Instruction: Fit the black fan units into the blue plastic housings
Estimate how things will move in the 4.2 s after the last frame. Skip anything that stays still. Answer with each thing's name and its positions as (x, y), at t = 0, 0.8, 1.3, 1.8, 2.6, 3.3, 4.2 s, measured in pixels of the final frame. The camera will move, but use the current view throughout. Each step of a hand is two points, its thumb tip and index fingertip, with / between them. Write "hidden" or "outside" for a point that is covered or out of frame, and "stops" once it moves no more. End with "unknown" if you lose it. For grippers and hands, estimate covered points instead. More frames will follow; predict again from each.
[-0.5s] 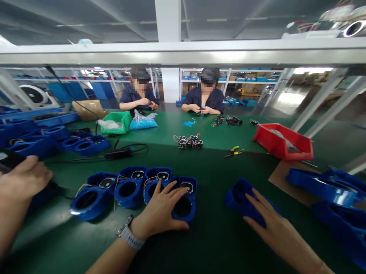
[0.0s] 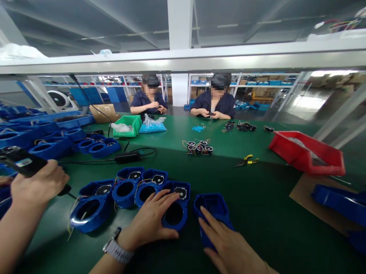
blue plastic housing with black fan: (176, 204) (175, 193) (171, 203) stops
blue plastic housing: (213, 218) (211, 195) (212, 216) (230, 258) (231, 255) (229, 249) (227, 237)
black fan unit with wires: hidden (208, 150) (239, 181) (238, 224) (238, 221) (236, 230) hidden
left hand: (175, 234)/(179, 194) (168, 207)/(173, 190) (212, 256)/(217, 244) (220, 229)/(232, 213) (232, 243)/(226, 248) (223, 271)/(225, 272) outside/(243, 238)
right hand: (209, 257)/(196, 221) (207, 152)/(208, 149) (239, 186)/(238, 176) (244, 229)/(234, 214) (242, 228)/(234, 213) (242, 237)/(230, 223) (234, 255)/(228, 228)

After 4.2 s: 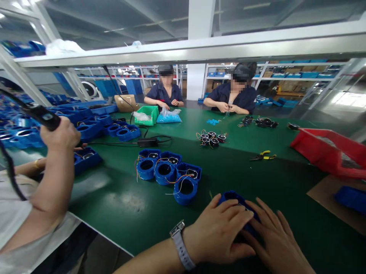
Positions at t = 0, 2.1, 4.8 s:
blue plastic housing: (237, 213) (177, 185) (177, 185)
right hand: (242, 229)/(238, 208) outside (230, 156)/(226, 150)

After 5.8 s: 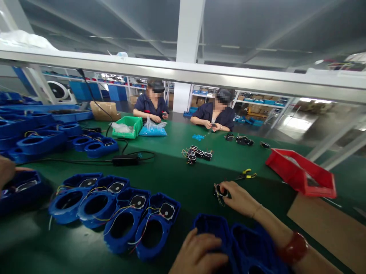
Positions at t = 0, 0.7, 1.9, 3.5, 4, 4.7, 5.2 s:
blue plastic housing: (213, 237) (216, 260) (213, 252) (199, 246) (197, 238) (195, 227) (195, 221)
black fan unit with wires: (222, 192) (233, 241) (222, 232) (208, 234) (204, 225) (199, 214) (201, 212)
black fan unit with wires: hidden hidden hidden hidden (193, 158) (221, 189) (231, 193)
left hand: outside/(228, 262) (224, 242)/(221, 243) outside outside/(221, 245) unknown
right hand: (227, 196)/(223, 195) (234, 245)/(223, 234) (229, 239)/(215, 227) (226, 191)/(220, 183) (195, 165)/(191, 155) (226, 198)/(219, 180) (234, 200)/(226, 186)

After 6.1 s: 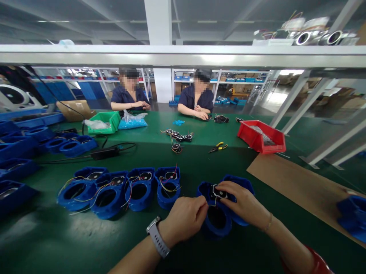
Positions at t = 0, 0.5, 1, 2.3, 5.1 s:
blue plastic housing with black fan: (110, 193) (110, 193) (110, 193) (65, 192) (56, 193)
blue plastic housing: (140, 189) (140, 189) (140, 189) (102, 187) (93, 189)
blue plastic housing: (214, 210) (215, 211) (211, 206) (154, 190) (143, 185)
blue plastic housing: (240, 198) (240, 198) (239, 199) (179, 179) (192, 212)
black fan unit with wires: (145, 177) (145, 177) (145, 177) (107, 176) (100, 177)
black fan unit with wires: (220, 193) (217, 195) (212, 194) (161, 180) (149, 175)
black fan unit with wires: (177, 148) (177, 148) (177, 148) (177, 148) (203, 185)
left hand: (206, 206)/(204, 214) (210, 220)/(214, 217) (225, 241)/(217, 196) (96, 201)/(97, 196) (189, 194)/(191, 192)
right hand: (222, 198)/(215, 189) (222, 200)/(212, 194) (228, 206)/(222, 189) (160, 202)/(163, 182) (203, 194)/(202, 179)

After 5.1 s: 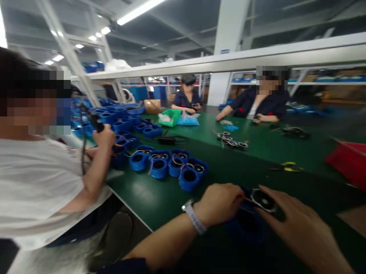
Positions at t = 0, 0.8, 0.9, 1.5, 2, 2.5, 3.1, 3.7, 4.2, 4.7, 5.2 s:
blue plastic housing: (246, 221) (249, 214) (248, 213) (248, 214) (245, 213) (244, 213) (244, 213) (248, 216) (251, 218) stops
black fan unit with wires: (263, 200) (258, 200) (258, 199) (252, 196) (250, 197) (251, 197) (252, 196) (257, 200) (256, 201) (258, 202) (259, 209)
left hand: (246, 200)/(248, 200) (240, 212)/(243, 214) (242, 211)/(243, 212) (245, 212)/(243, 212) (242, 212)/(242, 211) (242, 213)/(241, 213) (240, 214)/(241, 214) (245, 219)/(244, 218) (248, 222)/(247, 220) (247, 220)/(247, 221) (243, 223)/(242, 225)
right hand: (266, 208)/(265, 192) (256, 204)/(253, 194) (256, 203)/(253, 193) (256, 204)/(253, 194) (255, 206)/(250, 196) (256, 206)/(251, 197) (255, 206)/(250, 198) (262, 211)/(257, 202) (261, 210)/(257, 203) (263, 211)/(257, 203) (257, 223)/(256, 209)

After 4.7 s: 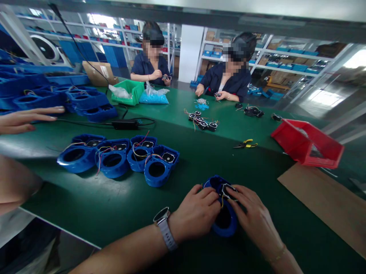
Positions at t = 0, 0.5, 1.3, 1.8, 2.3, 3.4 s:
blue plastic housing: (141, 152) (141, 152) (118, 153) (113, 135) hidden hidden
blue plastic housing: (160, 166) (160, 166) (144, 162) (126, 147) hidden hidden
blue plastic housing: (221, 207) (220, 206) (169, 171) (146, 159) hidden hidden
black fan unit with wires: (148, 144) (148, 144) (128, 146) hidden hidden hidden
black fan unit with wires: (168, 157) (168, 157) (151, 154) (130, 146) hidden hidden
black fan unit with wires: (230, 192) (228, 194) (177, 161) (155, 155) hidden hidden
left hand: (218, 210)/(218, 209) (215, 219)/(214, 219) (134, 178)/(133, 154) unknown
right hand: (233, 198)/(227, 188) (226, 207)/(224, 192) (169, 171)/(174, 162) (149, 171)/(155, 153) outside outside

